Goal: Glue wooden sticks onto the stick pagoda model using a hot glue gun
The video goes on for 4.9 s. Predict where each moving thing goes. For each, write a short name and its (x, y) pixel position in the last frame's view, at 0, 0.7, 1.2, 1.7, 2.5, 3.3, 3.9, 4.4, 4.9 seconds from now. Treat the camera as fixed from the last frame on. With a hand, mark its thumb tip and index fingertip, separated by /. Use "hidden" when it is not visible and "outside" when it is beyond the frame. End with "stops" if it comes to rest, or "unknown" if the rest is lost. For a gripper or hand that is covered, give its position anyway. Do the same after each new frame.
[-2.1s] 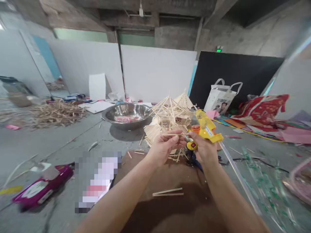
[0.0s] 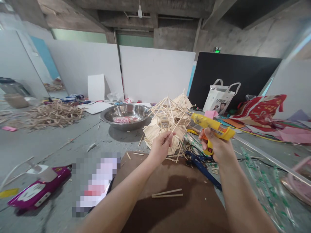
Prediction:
yellow hot glue gun: (212, 126) (211, 127) (211, 127) (211, 127) (210, 127) (208, 128) (203, 128) (184, 126) (182, 126)
thin wooden stick: (177, 125) (177, 125) (177, 124) (177, 125) (176, 125) (175, 125) (165, 121) (162, 119) (160, 119)
left hand: (173, 135)/(176, 136) (173, 135)/(176, 135) (173, 135)/(176, 138) (174, 136)/(175, 139) (173, 138)/(171, 144) (174, 137)/(171, 143) (167, 131)/(168, 139) (162, 129)/(165, 137) (161, 129)/(164, 137)
right hand: (206, 129)/(203, 135) (205, 130)/(204, 137) (205, 130)/(203, 138) (204, 130)/(203, 139) (202, 131)/(202, 140) (200, 132)/(201, 140) (196, 132)/(196, 139) (175, 131)/(180, 134) (173, 130)/(179, 134)

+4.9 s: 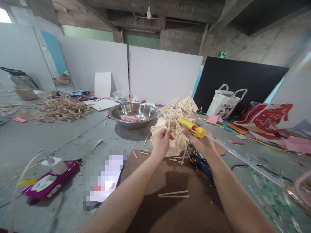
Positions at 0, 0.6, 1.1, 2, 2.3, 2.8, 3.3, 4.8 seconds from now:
yellow hot glue gun: (192, 127) (192, 128) (191, 130) (208, 129) stops
thin wooden stick: (170, 119) (170, 119) (170, 119) (176, 113) stops
left hand: (171, 129)/(173, 137) (171, 129)/(173, 137) (171, 129)/(173, 137) (175, 122)/(175, 129) stops
right hand: (184, 131)/(188, 135) (184, 132)/(188, 135) (184, 134)/(189, 136) (201, 131)/(201, 140) stops

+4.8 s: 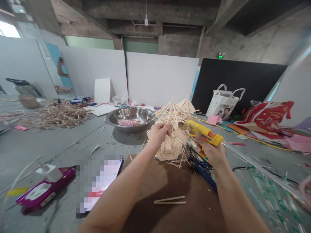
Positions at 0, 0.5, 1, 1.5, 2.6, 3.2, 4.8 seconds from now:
yellow hot glue gun: (204, 132) (204, 132) (204, 132) (208, 131) (195, 138) (195, 137) (198, 143)
left hand: (170, 124)/(170, 131) (169, 124)/(170, 130) (167, 126)/(169, 132) (172, 139)/(172, 147) (157, 140)/(150, 145) (151, 138)/(147, 144) (139, 126)/(139, 135)
right hand: (195, 135)/(197, 144) (195, 136)/(196, 143) (196, 135)/(197, 143) (202, 130)/(200, 132) (201, 133)/(193, 137) (199, 132)/(192, 135) (201, 139)/(194, 141)

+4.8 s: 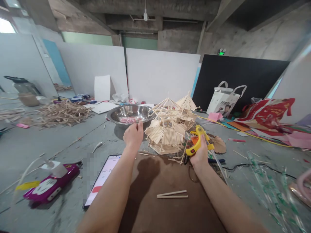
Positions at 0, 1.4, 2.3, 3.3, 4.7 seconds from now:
yellow hot glue gun: (200, 139) (222, 131) (213, 130) (218, 130) (217, 129)
thin wooden stick: (173, 197) hidden (184, 136) (180, 126) (182, 127)
left hand: (141, 122)/(141, 132) (180, 146)/(180, 147) (178, 137)/(174, 139) (175, 138)/(173, 145) (175, 138)/(174, 142)
right hand: (203, 135)/(196, 138) (223, 128)/(212, 132) (218, 129)/(207, 134) (216, 130)/(210, 135) (210, 131)/(210, 140)

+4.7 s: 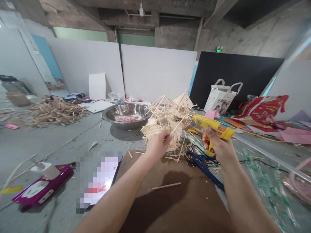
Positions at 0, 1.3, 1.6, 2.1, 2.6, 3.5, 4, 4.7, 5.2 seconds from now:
yellow hot glue gun: (212, 127) (208, 130) (198, 131) (180, 124) (180, 124) (179, 126) (194, 127) (201, 126) (201, 126)
thin wooden stick: (178, 125) (175, 124) (164, 117) (160, 116) (160, 116) (160, 117) (164, 115) (164, 108) (164, 107)
left hand: (171, 137)/(170, 141) (170, 136)/(168, 141) (165, 129)/(163, 135) (162, 128)/(160, 134) (162, 128)/(159, 134) (162, 128)/(160, 134) (164, 126)/(162, 132) (166, 119)/(164, 125) (166, 117)/(165, 124)
right hand: (206, 129)/(205, 138) (201, 132)/(201, 141) (190, 135)/(194, 142) (173, 129)/(182, 136) (174, 128)/(180, 134) (173, 130)/(177, 134) (189, 130)/(186, 136) (200, 128)/(194, 133) (199, 129)/(193, 132)

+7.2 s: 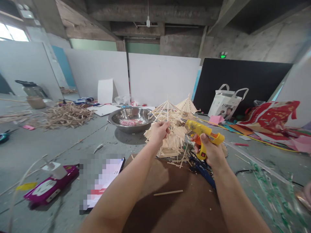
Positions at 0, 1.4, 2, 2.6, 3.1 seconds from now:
yellow hot glue gun: (204, 132) (205, 132) (201, 126) (193, 118) (194, 117)
left hand: (169, 122)/(168, 128) (166, 123)/(168, 128) (151, 130)/(153, 130) (167, 132)/(166, 127) (164, 132)/(166, 126)
right hand: (203, 135)/(196, 140) (204, 135)/(197, 139) (209, 122)/(199, 126) (202, 112)/(191, 116) (202, 112)/(191, 116)

